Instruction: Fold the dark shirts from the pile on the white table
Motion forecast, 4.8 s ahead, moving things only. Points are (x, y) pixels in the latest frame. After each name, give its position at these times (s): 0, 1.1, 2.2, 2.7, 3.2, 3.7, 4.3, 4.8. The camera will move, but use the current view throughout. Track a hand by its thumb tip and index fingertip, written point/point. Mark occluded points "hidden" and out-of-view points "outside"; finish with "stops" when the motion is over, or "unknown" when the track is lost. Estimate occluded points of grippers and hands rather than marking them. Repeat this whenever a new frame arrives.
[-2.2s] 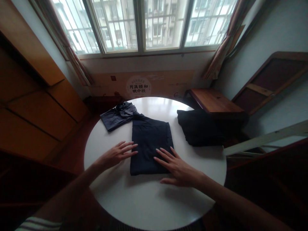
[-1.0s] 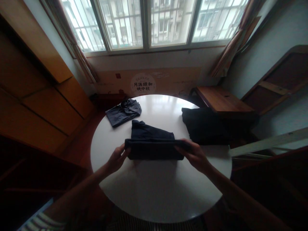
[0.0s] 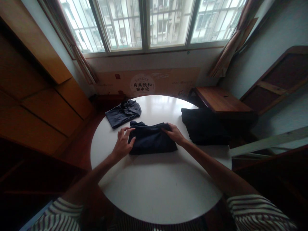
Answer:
folded dark navy trousers: (152, 139) (150, 141) (151, 150) (151, 149) (152, 147) (152, 147) (162, 137) (210, 124)
left hand: (134, 137)/(135, 130) (143, 126)/(145, 125) (145, 126)/(147, 122) (158, 125)/(157, 125) (160, 123)/(159, 124) (131, 137)/(129, 134) (155, 136)/(151, 128) (205, 124)/(200, 126)

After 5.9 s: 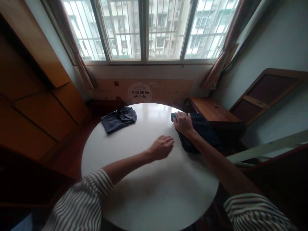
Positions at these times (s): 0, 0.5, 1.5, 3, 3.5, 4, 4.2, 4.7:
dark polo shirt with white trim: (119, 119) (121, 118) (144, 145) (150, 159) (147, 164) (142, 165) (140, 167) (146, 169)
left hand: (171, 145)/(174, 143) (125, 127)/(126, 127) unknown
right hand: (173, 120)/(173, 118) (162, 139)/(161, 141) (162, 144)/(165, 148) (168, 143)/(168, 149) (167, 156)/(168, 161) (157, 166)/(155, 164) (160, 160)/(151, 160) (186, 161)/(177, 157)

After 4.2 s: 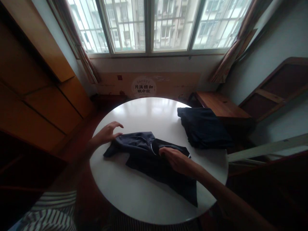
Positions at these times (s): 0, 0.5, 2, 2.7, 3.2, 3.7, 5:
dark polo shirt with white trim: (152, 162) (156, 162) (145, 156) (147, 151) (147, 148) (144, 140) (149, 146)
left hand: (125, 132)/(123, 131) (134, 138)/(134, 140) (127, 127)/(130, 128) (142, 114)/(139, 111) (140, 169)/(143, 160) (119, 163)/(127, 163) (145, 114)/(142, 110)
right hand: (166, 155)/(157, 154) (192, 157)/(183, 152) (158, 141)/(159, 139) (169, 126)/(170, 122) (175, 187)/(169, 183) (181, 161)/(178, 162) (151, 119)/(152, 116)

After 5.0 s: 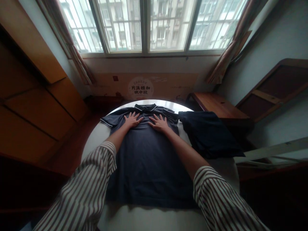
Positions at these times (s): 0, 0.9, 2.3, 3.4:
dark polo shirt with white trim: (148, 154) (144, 154) (153, 148) (147, 153)
left hand: (143, 118)/(140, 113) (111, 158)/(110, 151) (145, 115)/(144, 111) (109, 114)/(109, 114)
right hand: (150, 124)/(151, 120) (170, 207)/(167, 198) (125, 165)/(121, 152) unknown

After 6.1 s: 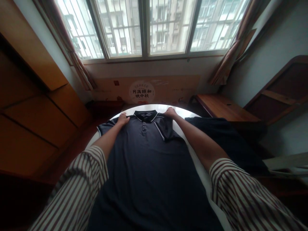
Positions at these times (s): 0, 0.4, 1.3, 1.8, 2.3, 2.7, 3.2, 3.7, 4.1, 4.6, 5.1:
dark polo shirt with white trim: (148, 164) (148, 164) (148, 163) (149, 163) (148, 166) (148, 166) (148, 166) (147, 170) (147, 176) (146, 180) (148, 179)
left hand: (129, 117)/(127, 114) (131, 116)/(129, 116) (131, 116)/(133, 114) (136, 117)/(136, 114) (139, 119)/(137, 115) (129, 121)/(126, 118) (138, 134)/(139, 129) outside outside (103, 139)/(101, 139) (112, 125)/(112, 120)
right hand: (164, 113)/(166, 112) (162, 113)/(165, 114) (161, 114)/(158, 114) (154, 121)/(152, 119) (141, 147)/(141, 137) outside/(106, 214) outside outside outside (150, 213)/(145, 203) (135, 199)/(128, 180)

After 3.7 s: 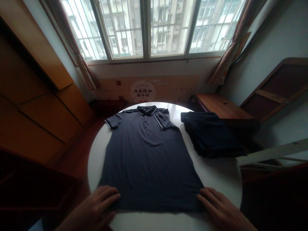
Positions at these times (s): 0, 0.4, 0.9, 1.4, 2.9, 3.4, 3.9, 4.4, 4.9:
dark polo shirt with white trim: (148, 154) (149, 157) (148, 157) (149, 157) (150, 154) (150, 149) (148, 148) (149, 146) (149, 151)
left hand: (108, 210)/(122, 196) (100, 210)/(114, 203) (111, 130)/(109, 130) (118, 118)/(118, 114) (124, 113)/(124, 114) (127, 109)/(125, 109) (128, 109)/(127, 109) (140, 116)/(139, 114) (139, 116)/(139, 112)
right hand: (212, 210)/(195, 199) (223, 221)/(203, 212) (151, 179)/(147, 173) (139, 173)/(133, 160) (139, 173)/(133, 160) (140, 172)/(134, 159) (139, 172)/(133, 159) (140, 175)/(133, 160) (155, 110)/(156, 114)

